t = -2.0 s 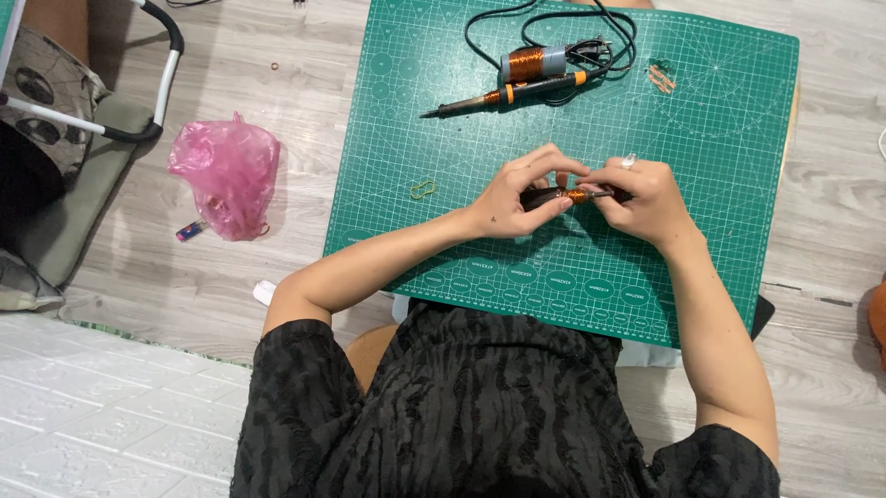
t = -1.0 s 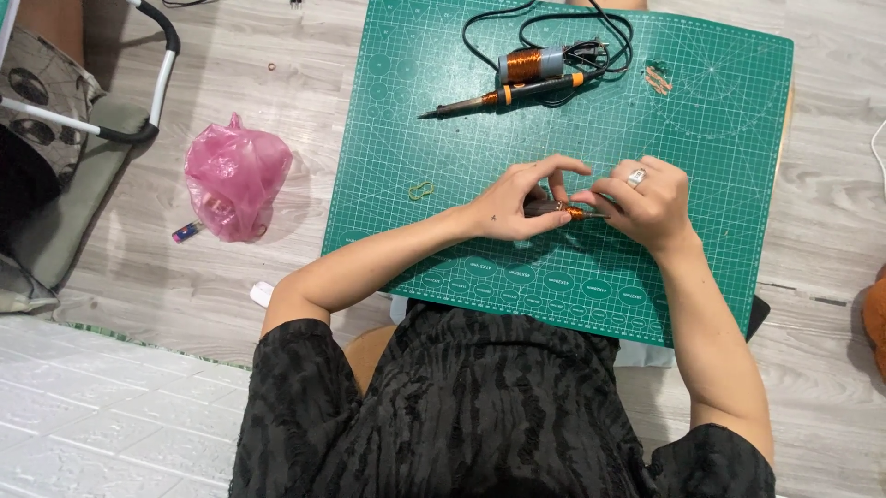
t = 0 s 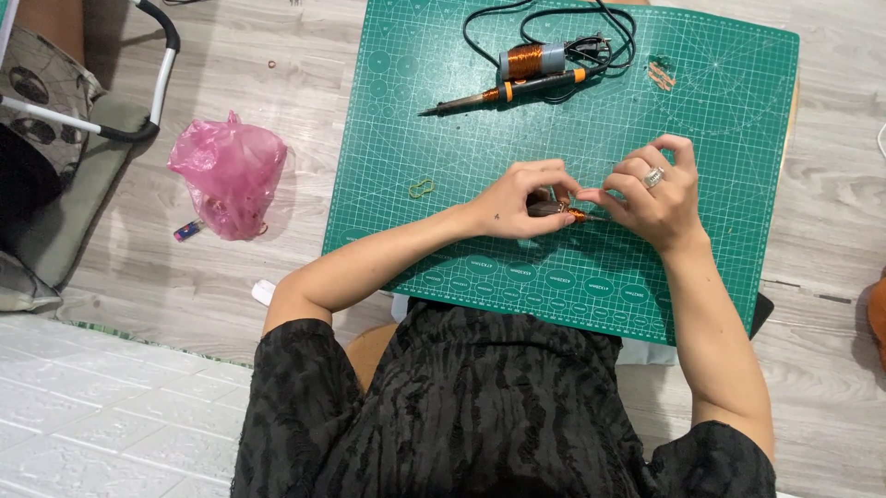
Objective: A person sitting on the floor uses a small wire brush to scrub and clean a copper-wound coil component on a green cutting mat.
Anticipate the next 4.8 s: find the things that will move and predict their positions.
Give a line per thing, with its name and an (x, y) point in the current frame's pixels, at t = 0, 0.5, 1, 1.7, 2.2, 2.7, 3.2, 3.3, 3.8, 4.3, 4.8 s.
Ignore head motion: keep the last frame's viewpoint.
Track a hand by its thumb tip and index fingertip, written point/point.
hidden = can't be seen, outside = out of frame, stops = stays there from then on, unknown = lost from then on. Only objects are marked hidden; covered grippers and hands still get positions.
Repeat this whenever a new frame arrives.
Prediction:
dark-handled screwdriver-like tool with copper bands: (548, 209) (549, 206) (550, 196) (543, 177) (544, 179) (546, 187) (549, 206) (548, 207) (552, 228) stops
left hand: (572, 218)/(579, 200) (574, 215)/(575, 203) (573, 199)/(576, 193) (561, 172)/(561, 172) (562, 176)/(563, 173) (562, 182)/(562, 179) (568, 208)/(571, 202) (569, 209)/(572, 204) (576, 237)/(580, 230) (575, 242)/(577, 235) (577, 244)/(576, 239)
right hand: (582, 186)/(610, 182) (588, 184)/(608, 177) (599, 186)/(608, 190) (595, 183)/(596, 186) (587, 187)/(588, 188) (576, 196)/(581, 198) (575, 198)/(576, 205) (573, 196)/(576, 205) (575, 198)/(577, 200) (582, 205)/(583, 203) (584, 205)/(585, 202)

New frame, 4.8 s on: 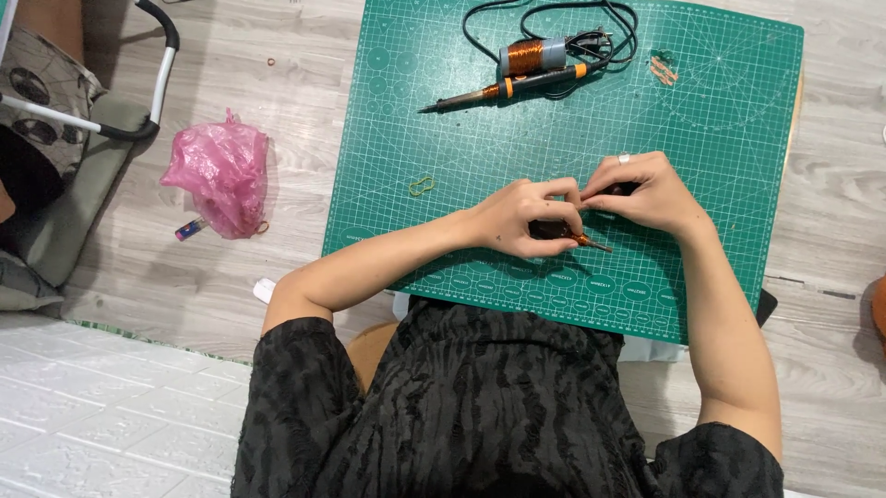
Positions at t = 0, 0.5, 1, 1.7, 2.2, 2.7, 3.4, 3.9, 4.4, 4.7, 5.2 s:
dark-handled screwdriver-like tool with copper bands: (554, 230) (555, 223) (556, 221) (557, 220) (556, 216) (555, 215) (553, 223) (547, 215) (544, 199) (543, 189) (540, 171)
left hand: (578, 242)/(577, 237) (578, 233)/(579, 226) (580, 229)/(581, 200) (582, 227)/(581, 213) (581, 222)/(580, 214) (572, 218)/(578, 217) (566, 219)/(578, 214) (563, 210)/(572, 202) (557, 220)/(575, 218) (556, 208)/(570, 198) (558, 171)/(563, 167)
right hand: (585, 202)/(586, 199) (583, 201)/(590, 195) (583, 207)/(596, 205) (585, 204)/(596, 204) (587, 210)/(598, 208) (593, 224)/(591, 223) (595, 223)/(603, 221) (589, 203)/(594, 206) (598, 228)/(593, 233) (603, 210)/(595, 207) (573, 188)/(570, 184)

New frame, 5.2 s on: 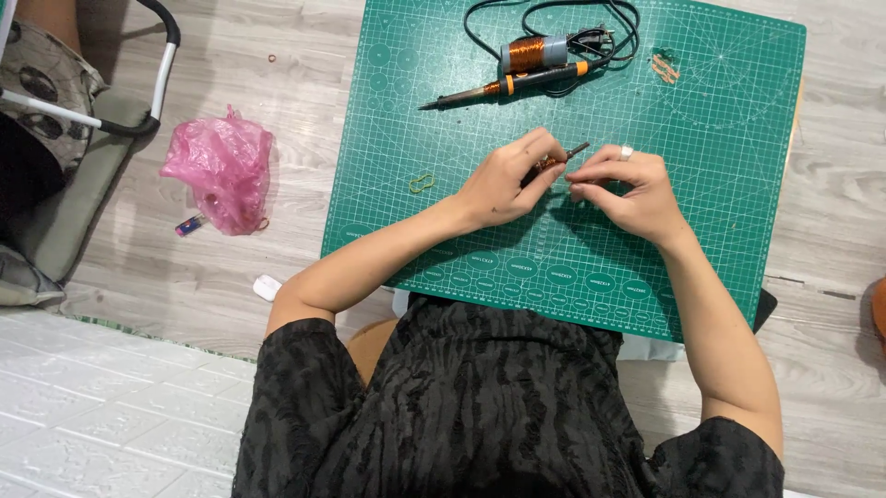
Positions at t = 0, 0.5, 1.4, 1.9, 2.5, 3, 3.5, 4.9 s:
dark-handled screwdriver-like tool with copper bands: (541, 167) (542, 176) (526, 170) (528, 177) (521, 172) (520, 169) stops
left hand: (560, 168)/(565, 164) (550, 149)/(570, 151) (533, 127)/(548, 143) (553, 147)/(552, 168) (546, 140)/(542, 156) (543, 134)/(539, 150) (537, 126)/(535, 142) (536, 125)/(534, 141)
right hand: (574, 185)/(571, 181) (571, 180)/(570, 177) (576, 170)/(574, 151) (580, 168)/(578, 149) (573, 167)/(566, 164) (569, 177)/(562, 178) (548, 198)/(554, 199) (558, 190)/(563, 188)

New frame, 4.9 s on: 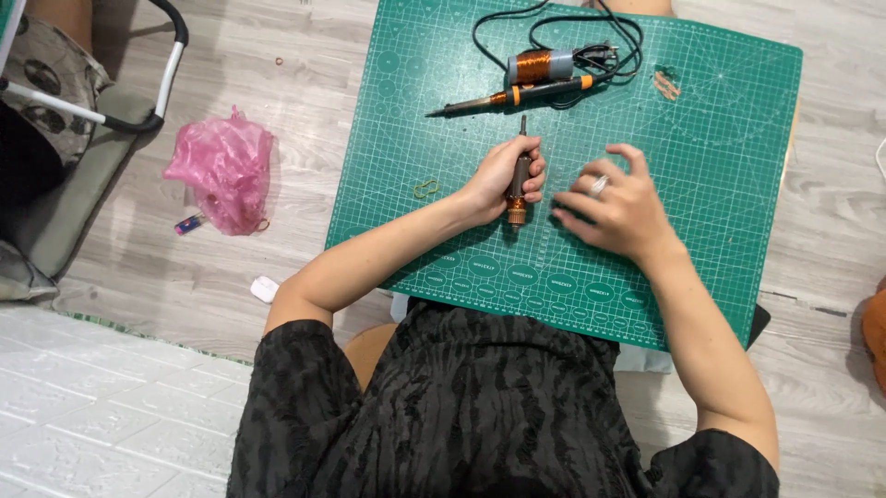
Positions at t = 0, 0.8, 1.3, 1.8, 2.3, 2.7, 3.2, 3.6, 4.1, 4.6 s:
right hand: (558, 199)/(563, 197) (536, 242)/(528, 243) (583, 177)/(606, 189) (543, 208)/(552, 205) (541, 208)/(541, 219) (567, 214)/(549, 217) (618, 172)/(645, 185) (618, 155)/(627, 163) (613, 147)/(627, 127) (605, 168)/(633, 103)

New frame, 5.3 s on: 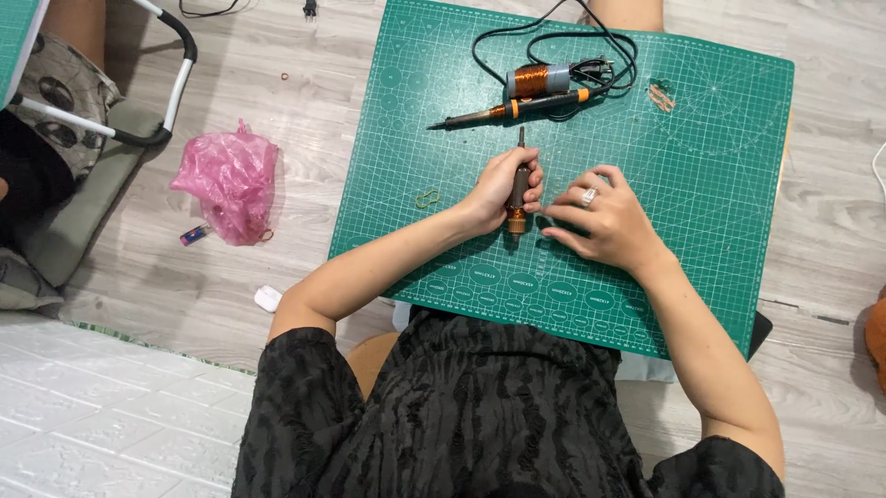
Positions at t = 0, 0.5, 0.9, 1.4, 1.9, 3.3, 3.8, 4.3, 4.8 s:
dark-handled screwdriver-like tool with copper bands: (519, 184) (519, 183) (518, 182) (522, 185) (523, 185) (523, 187) (535, 207) (534, 199) (540, 219)
left hand: (535, 149)/(534, 163) (532, 145)/(530, 161) (531, 144)/(529, 160) (539, 153)/(536, 169) (540, 154)/(537, 170) (543, 154)/(541, 168) (560, 199)/(559, 197) (554, 190)/(548, 187) (574, 219)/(561, 203)
right hand: (540, 226)/(548, 213) (528, 231)/(534, 236) (582, 202)/(577, 208) (648, 182)/(655, 203) (649, 173)/(654, 196) (561, 214)/(575, 217) (574, 191)/(577, 187) (574, 199)/(563, 188) (579, 211)/(572, 204)

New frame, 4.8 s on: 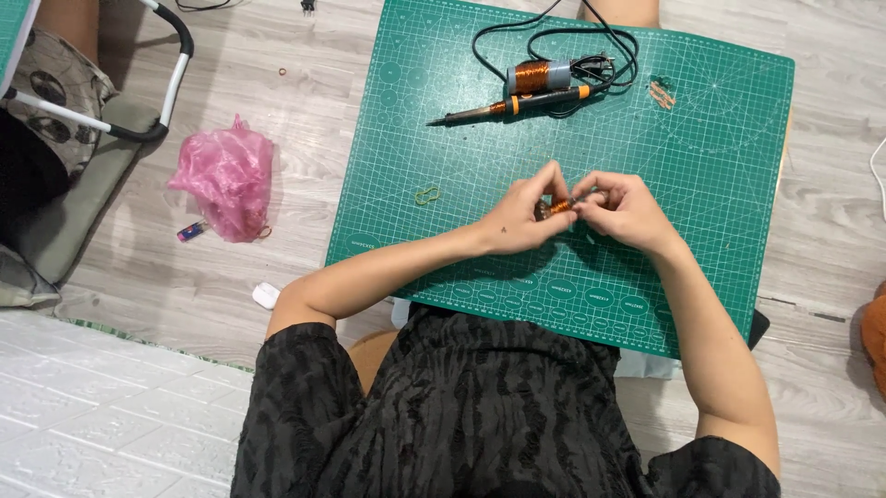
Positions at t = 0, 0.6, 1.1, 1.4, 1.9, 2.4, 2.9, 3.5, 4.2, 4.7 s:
dark-handled screwdriver-like tool with copper bands: (541, 216) (551, 237) (556, 231) (555, 227) (555, 222) (554, 219) (547, 201) (547, 199) (554, 209) (554, 230)
left hand: (575, 216)/(563, 200) (565, 248)/(576, 226) (574, 248)/(584, 227) (573, 244)/(579, 187) (574, 240)/(580, 206) (576, 235)/(576, 211) (571, 204)/(571, 191) (572, 198)/(574, 174) (577, 214)/(586, 190) (575, 239)/(585, 221)
right hand: (580, 209)/(573, 201) (584, 217)/(585, 212) (589, 206)/(595, 204) (585, 202)/(594, 201) (581, 197)/(595, 204) (584, 193)/(603, 201) (597, 184)/(586, 190) (603, 197)/(582, 197) (600, 203)/(584, 200) (585, 205)/(580, 199)

